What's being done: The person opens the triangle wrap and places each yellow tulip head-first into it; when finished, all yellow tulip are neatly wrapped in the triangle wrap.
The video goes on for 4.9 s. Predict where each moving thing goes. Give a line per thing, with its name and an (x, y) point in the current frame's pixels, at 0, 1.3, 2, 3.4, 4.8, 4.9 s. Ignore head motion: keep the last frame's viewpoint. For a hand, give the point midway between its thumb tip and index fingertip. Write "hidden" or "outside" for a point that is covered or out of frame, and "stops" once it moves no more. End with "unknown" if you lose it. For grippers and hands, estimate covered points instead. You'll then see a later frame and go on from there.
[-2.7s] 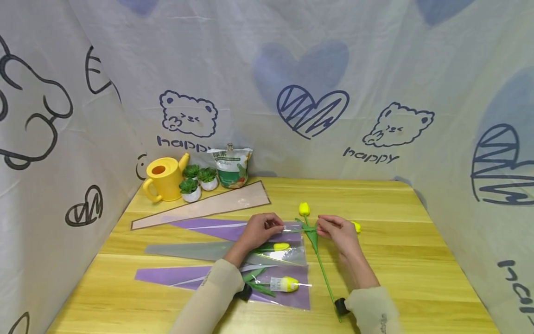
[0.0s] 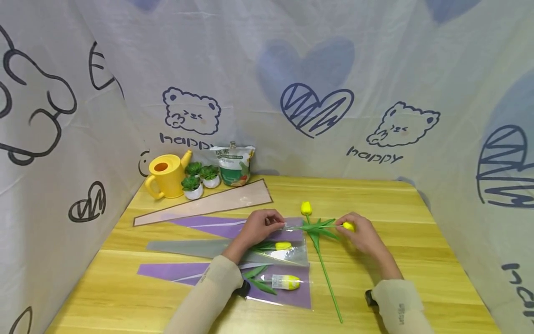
yellow tulip with green stem: (303, 228) (284, 228) (278, 228) (276, 231) (263, 230) (264, 230)
left hand: (282, 221) (291, 224) stops
right hand: (331, 224) (311, 225) (305, 224) (319, 228) (304, 225) (303, 225)

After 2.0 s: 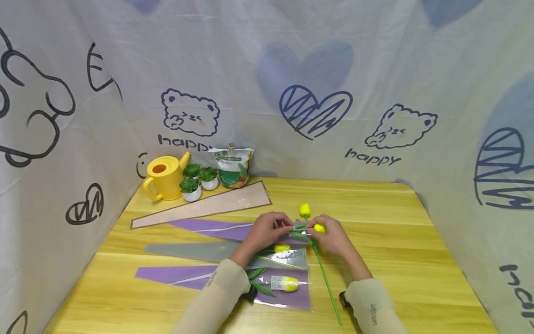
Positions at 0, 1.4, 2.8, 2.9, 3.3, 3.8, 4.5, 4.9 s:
yellow tulip with green stem: (277, 230) (275, 233) (262, 232) (263, 232) (260, 232) stops
right hand: (304, 226) (318, 229) (303, 227) (302, 227) (300, 228) stops

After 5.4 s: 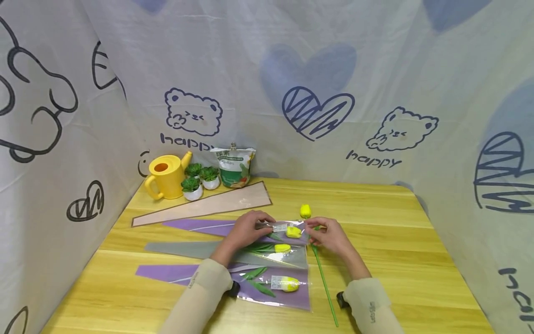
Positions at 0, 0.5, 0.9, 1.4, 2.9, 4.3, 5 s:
purple triangular flower wrap: (241, 230) (239, 231) (234, 231) stops
pale pink triangular wrap with brown border: (213, 204) (213, 204) (213, 204) (213, 204) (213, 207) (221, 213) (221, 213)
left hand: (272, 223) (266, 225) (262, 227) (260, 227) (250, 197) (261, 205) (260, 205)
right hand: (301, 224) (303, 221) (308, 225) (319, 233) (314, 246) (314, 251) (313, 251)

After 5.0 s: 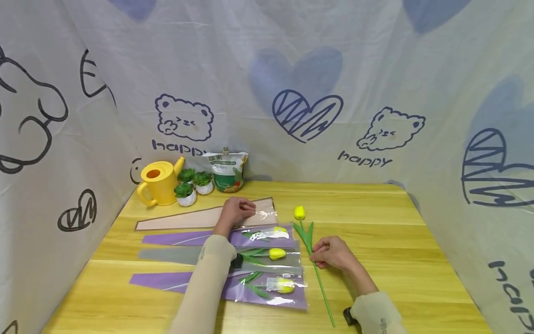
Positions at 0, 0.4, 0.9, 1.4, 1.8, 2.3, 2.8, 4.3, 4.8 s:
yellow tulip with green stem: (315, 263) (314, 263) (315, 262) (314, 262) (315, 261) (316, 255) (315, 255) (325, 230) (341, 209)
right hand: (308, 252) (308, 252) (308, 251) (308, 252) (309, 250) (310, 245) (310, 250) (321, 227) (334, 208)

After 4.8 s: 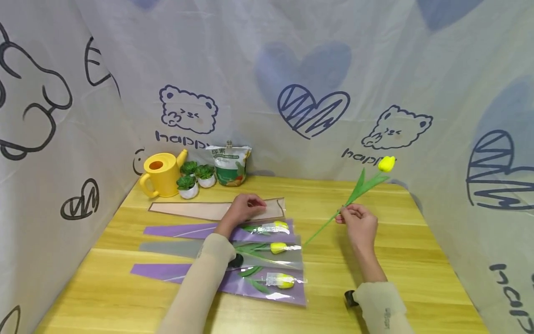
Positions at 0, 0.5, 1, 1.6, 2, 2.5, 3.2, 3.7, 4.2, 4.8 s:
yellow tulip with green stem: (344, 207) (351, 204) (337, 205) (318, 207) (308, 207) (303, 207) (299, 210) (297, 213) stops
pale pink triangular wrap with brown border: (225, 211) (226, 211) (227, 211) (231, 213) (234, 213) stops
left hand: (264, 205) (264, 206) (266, 208) (271, 209) (273, 208) stops
right hand: (336, 206) (339, 202) (327, 203) (309, 205) (301, 207) (295, 207) (291, 209) (293, 211) (294, 210) (330, 197)

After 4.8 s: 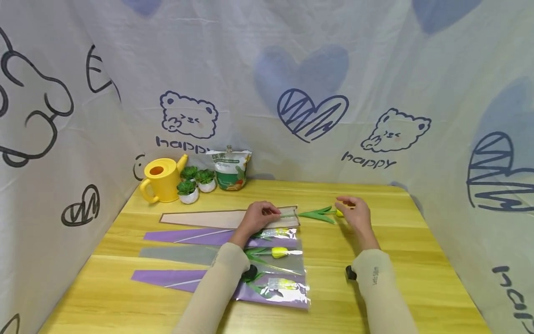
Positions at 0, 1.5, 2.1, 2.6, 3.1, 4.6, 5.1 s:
yellow tulip with green stem: (295, 215) (294, 218) (282, 217) (275, 220) (269, 221) (262, 221) (256, 222)
right hand: (331, 200) (327, 212) (316, 213) (308, 214) (302, 214) (308, 213) (303, 213)

